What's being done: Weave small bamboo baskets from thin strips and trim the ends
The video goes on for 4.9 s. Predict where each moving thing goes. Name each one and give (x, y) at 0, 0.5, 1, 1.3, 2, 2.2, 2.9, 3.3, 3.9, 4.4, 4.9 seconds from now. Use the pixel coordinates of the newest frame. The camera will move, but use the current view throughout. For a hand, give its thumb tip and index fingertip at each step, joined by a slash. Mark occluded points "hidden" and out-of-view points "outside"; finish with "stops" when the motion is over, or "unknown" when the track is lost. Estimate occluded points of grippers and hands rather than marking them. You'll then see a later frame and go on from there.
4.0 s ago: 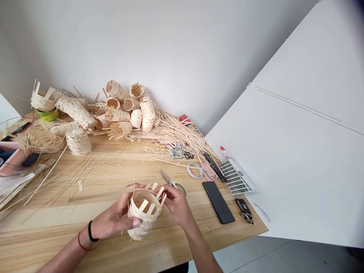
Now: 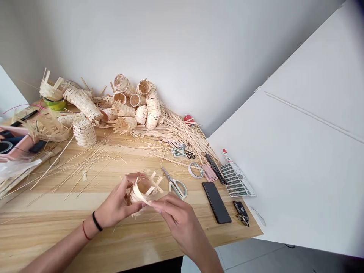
small woven bamboo basket: (143, 193) (143, 215) (144, 211) (142, 200) (142, 201) (143, 201) (140, 214) (136, 223) (130, 222) (127, 220) (125, 223)
left hand: (144, 200)/(142, 180) (145, 226)/(146, 197) (146, 215)/(144, 190) (147, 204)/(142, 184) (145, 196)/(140, 174) (144, 196)/(145, 182) (141, 201)/(146, 192) (138, 209)/(147, 198) (130, 205)/(144, 196) (125, 204)/(141, 193) (124, 203)/(140, 195)
right hand: (159, 206)/(145, 201) (168, 202)/(154, 206) (167, 199)/(161, 201) (169, 194)/(159, 193) (162, 194)/(158, 196) (162, 194)/(157, 194) (166, 199)/(155, 205) (161, 207)/(153, 216) (151, 207)/(151, 217) (149, 213)/(148, 214) (151, 215)/(147, 221)

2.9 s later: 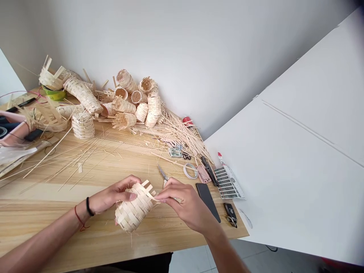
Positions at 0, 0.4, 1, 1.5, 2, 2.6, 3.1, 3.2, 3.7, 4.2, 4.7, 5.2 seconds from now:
small woven bamboo basket: (134, 207) (130, 215) (124, 214) (121, 212) (120, 214) (127, 198) (128, 199) (127, 197) (137, 190) (136, 185) stops
left hand: (136, 195)/(141, 187) (133, 202)/(142, 193) (125, 198)/(139, 190) (120, 197)/(137, 187) (120, 196)/(135, 189) (124, 184)/(136, 175) (125, 183)/(136, 174) (124, 183)/(136, 174) (132, 177)/(138, 170) (134, 196)/(145, 178) stops
right hand: (161, 194)/(150, 199) (155, 202)/(147, 210) (146, 200)/(145, 210) (144, 206)/(143, 207) (145, 208)/(141, 213) (163, 177)/(154, 178) (156, 190)/(150, 183) (154, 191)/(151, 178) (152, 188)/(151, 191) (145, 178)/(144, 180) (144, 180)/(143, 176) (147, 179)/(144, 176)

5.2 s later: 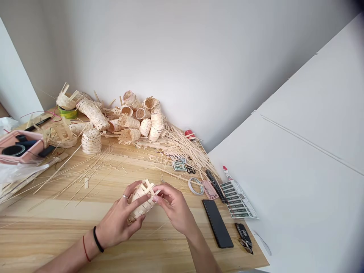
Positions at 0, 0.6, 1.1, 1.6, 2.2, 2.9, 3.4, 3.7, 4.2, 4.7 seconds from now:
small woven bamboo basket: (140, 201) (141, 198) (140, 196) (139, 197) (138, 198) (138, 199) (144, 194) stops
left hand: (138, 213)/(152, 195) (135, 211)/(152, 197) (134, 206)/(151, 197) (135, 208)/(145, 189) (137, 206)/(141, 183) (138, 207)/(142, 186) (140, 204)/(146, 194) (139, 205)/(145, 209) (137, 205)/(143, 212) (137, 203)/(144, 207)
right hand: (153, 196)/(150, 193) (151, 193)/(151, 198) (151, 194)/(152, 200) (148, 193)/(147, 194) (149, 195)/(144, 191) (150, 197)/(142, 192) (152, 201)/(143, 199) (156, 207)/(148, 211) (157, 207)/(150, 211) (156, 205)/(153, 195)

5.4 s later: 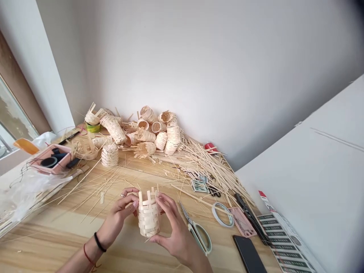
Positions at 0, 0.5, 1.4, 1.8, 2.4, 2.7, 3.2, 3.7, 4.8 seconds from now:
small woven bamboo basket: (148, 215) (154, 215) (150, 217) (151, 219) (155, 218) (156, 216) (155, 217) (153, 212) (159, 205)
left hand: (139, 200)/(139, 214) (146, 208)/(148, 197) (139, 223)/(152, 203) (146, 239)/(145, 195) (151, 242)/(149, 196) (141, 229)/(150, 197) (144, 228)/(153, 199) (145, 227)/(149, 197) (151, 229)/(149, 191)
right hand: (154, 241)/(155, 199) (150, 241)/(160, 199) (151, 237)/(157, 206) (155, 236)/(173, 199) (150, 250)/(170, 197) (155, 239)/(169, 200) (158, 232)/(164, 199) (153, 240)/(172, 198) (156, 225)/(173, 194)

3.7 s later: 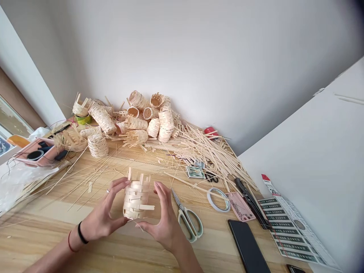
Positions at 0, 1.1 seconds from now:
small woven bamboo basket: (136, 199) (142, 192)
right hand: (138, 225)/(154, 184) (142, 211)/(157, 180)

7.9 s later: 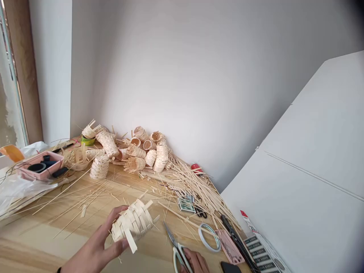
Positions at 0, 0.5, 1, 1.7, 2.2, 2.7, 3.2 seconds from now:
small woven bamboo basket: (133, 223) (134, 207) (132, 227) (136, 235) (136, 230) (137, 237) (136, 237)
scissors with pale green handles: hidden hidden (176, 236) (180, 238) (177, 243) (175, 245) (177, 240)
left hand: (128, 237)/(128, 209) (129, 208)/(128, 200) (123, 219)/(126, 209) (133, 219)/(135, 226) (131, 218)/(131, 219) (134, 231)/(133, 224) (132, 230)/(132, 223)

